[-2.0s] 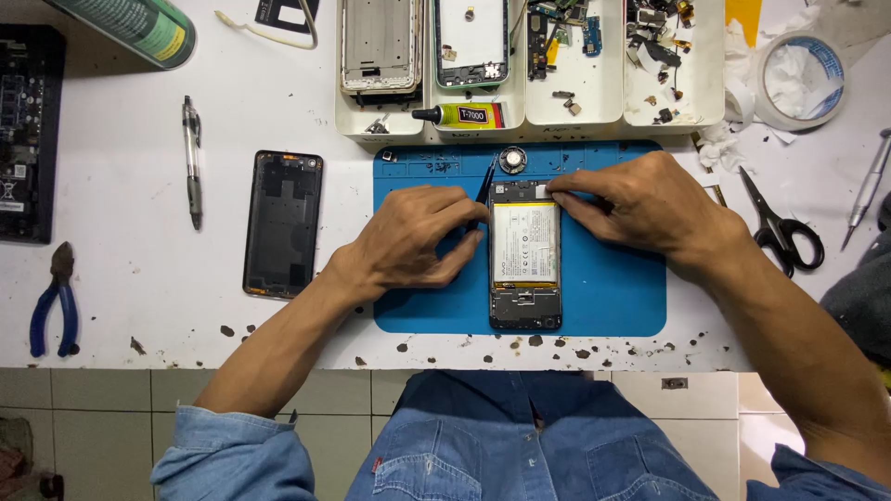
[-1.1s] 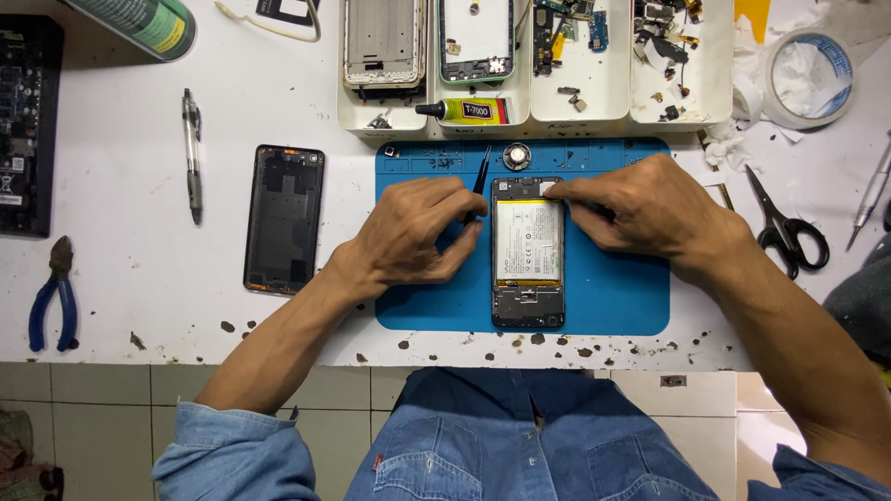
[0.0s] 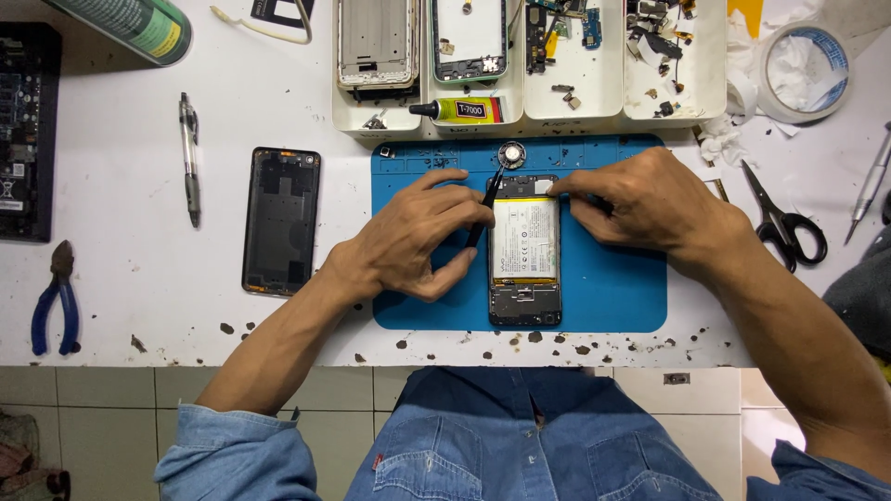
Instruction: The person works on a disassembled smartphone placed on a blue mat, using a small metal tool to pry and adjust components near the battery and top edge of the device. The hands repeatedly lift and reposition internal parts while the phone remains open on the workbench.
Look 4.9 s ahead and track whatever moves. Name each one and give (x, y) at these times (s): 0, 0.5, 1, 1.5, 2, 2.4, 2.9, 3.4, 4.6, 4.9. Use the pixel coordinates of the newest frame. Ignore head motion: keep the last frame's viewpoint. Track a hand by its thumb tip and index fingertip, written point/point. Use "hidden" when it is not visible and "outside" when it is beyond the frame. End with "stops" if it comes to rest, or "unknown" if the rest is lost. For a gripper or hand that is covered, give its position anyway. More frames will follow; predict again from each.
right hand: (574, 187)/(557, 193) (577, 186)/(556, 189) (577, 184)/(556, 188) (578, 194)/(553, 183) (584, 187)/(561, 178) (578, 192)/(552, 180) (559, 201)/(550, 178) (561, 201)/(550, 180) (576, 203)/(549, 188) (575, 203)/(551, 186)

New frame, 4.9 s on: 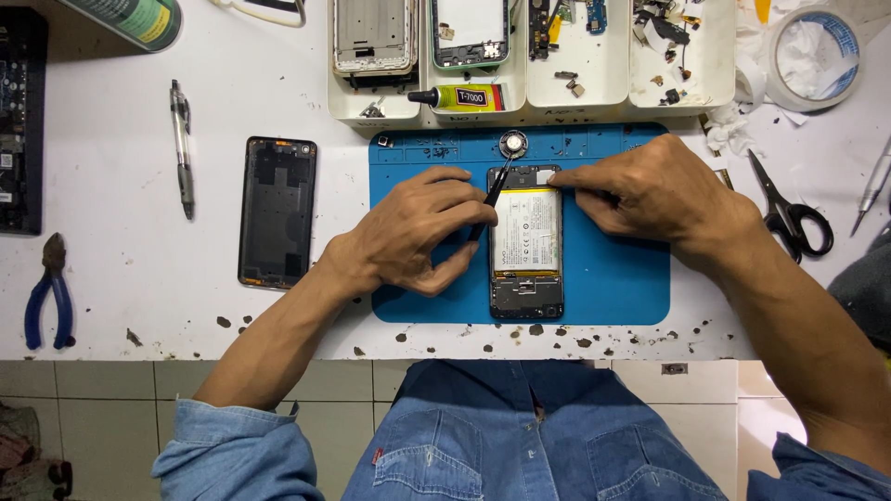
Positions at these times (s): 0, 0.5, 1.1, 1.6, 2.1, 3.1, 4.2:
black tweezers: (494, 192) (494, 192) (494, 191) (490, 189) (474, 185) (496, 181) (507, 173)
small black screwdriver: (607, 198) (605, 198) (602, 198) (602, 194) (605, 137) (579, 133) (572, 128)
left hand: (471, 245)/(493, 221) (471, 245)/(493, 221) (476, 242)/(497, 223) (478, 230)/(495, 218) (460, 205)/(479, 163) (461, 190)/(484, 173) (490, 179)/(483, 179)
right hand: (577, 194)/(553, 176) (576, 193)/(553, 178) (577, 178)/(553, 182) (575, 176)/(558, 180) (612, 134)/(574, 119) (569, 143)/(555, 138) (560, 136)/(560, 147)

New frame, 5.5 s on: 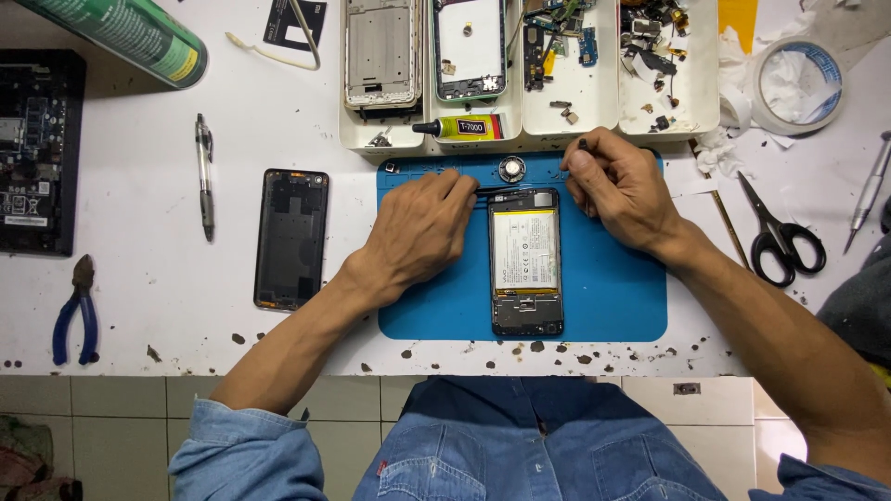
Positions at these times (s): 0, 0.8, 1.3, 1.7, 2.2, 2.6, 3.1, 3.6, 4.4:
small black screwdriver: (581, 149) (573, 153) (578, 148) (561, 146) (570, 146) (567, 146) (563, 152) (561, 155) (567, 165)
left hand: (469, 194)/(468, 200) (466, 195)/(467, 202) (464, 197)/(466, 203) (463, 198)/(467, 203) (469, 195)/(469, 200) (469, 195)/(476, 189) (463, 197)/(478, 187) (461, 200)/(480, 184) (461, 199)/(484, 181)
right hand: (575, 149)/(561, 168) (564, 156)/(556, 173) (566, 156)/(554, 162) (550, 149)/(536, 150) (555, 149)/(541, 152) (556, 145)/(541, 150) (552, 152)/(539, 155) (547, 155)/(537, 156) (545, 155)/(533, 155)

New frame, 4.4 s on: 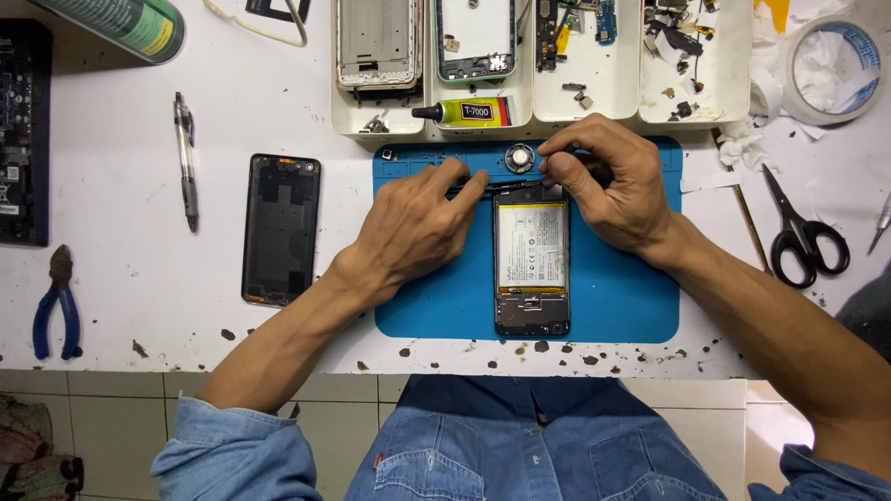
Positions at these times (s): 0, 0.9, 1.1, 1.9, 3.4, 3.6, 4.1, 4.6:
small black screwdriver: (581, 160) (585, 173) (585, 176) (585, 173) (581, 184) stops
right hand: (557, 148)/(543, 148) (545, 158)/(539, 152) (539, 163)/(534, 151) (543, 161)/(539, 148) (538, 171)/(538, 157) (550, 168)/(537, 149) (546, 171)/(538, 154) (545, 173)/(535, 156)

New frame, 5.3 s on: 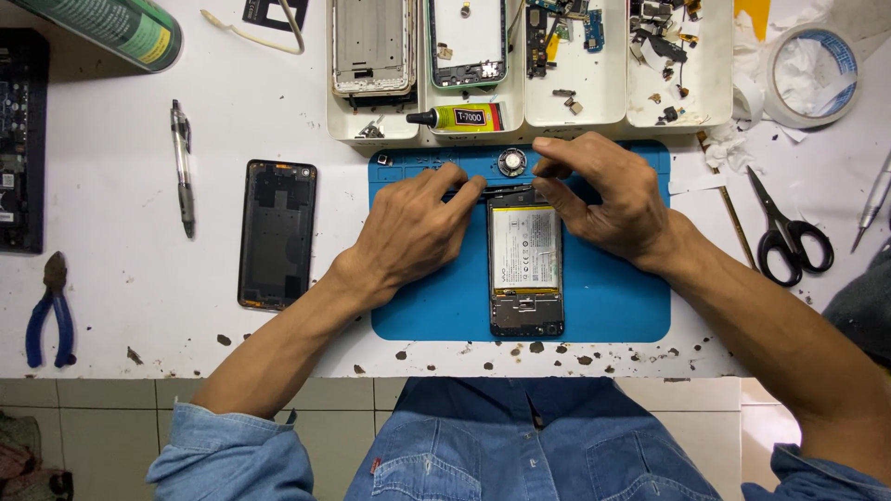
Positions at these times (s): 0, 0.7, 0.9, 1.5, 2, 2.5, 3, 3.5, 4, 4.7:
right hand: (537, 176)/(532, 141) (537, 175)/(534, 163) (536, 175)/(533, 166) (536, 176)/(533, 167) (539, 175)/(531, 165) (536, 175)/(529, 166) (537, 174)/(525, 168) (538, 175)/(529, 169) (538, 175)/(525, 172) (537, 176)/(532, 166)

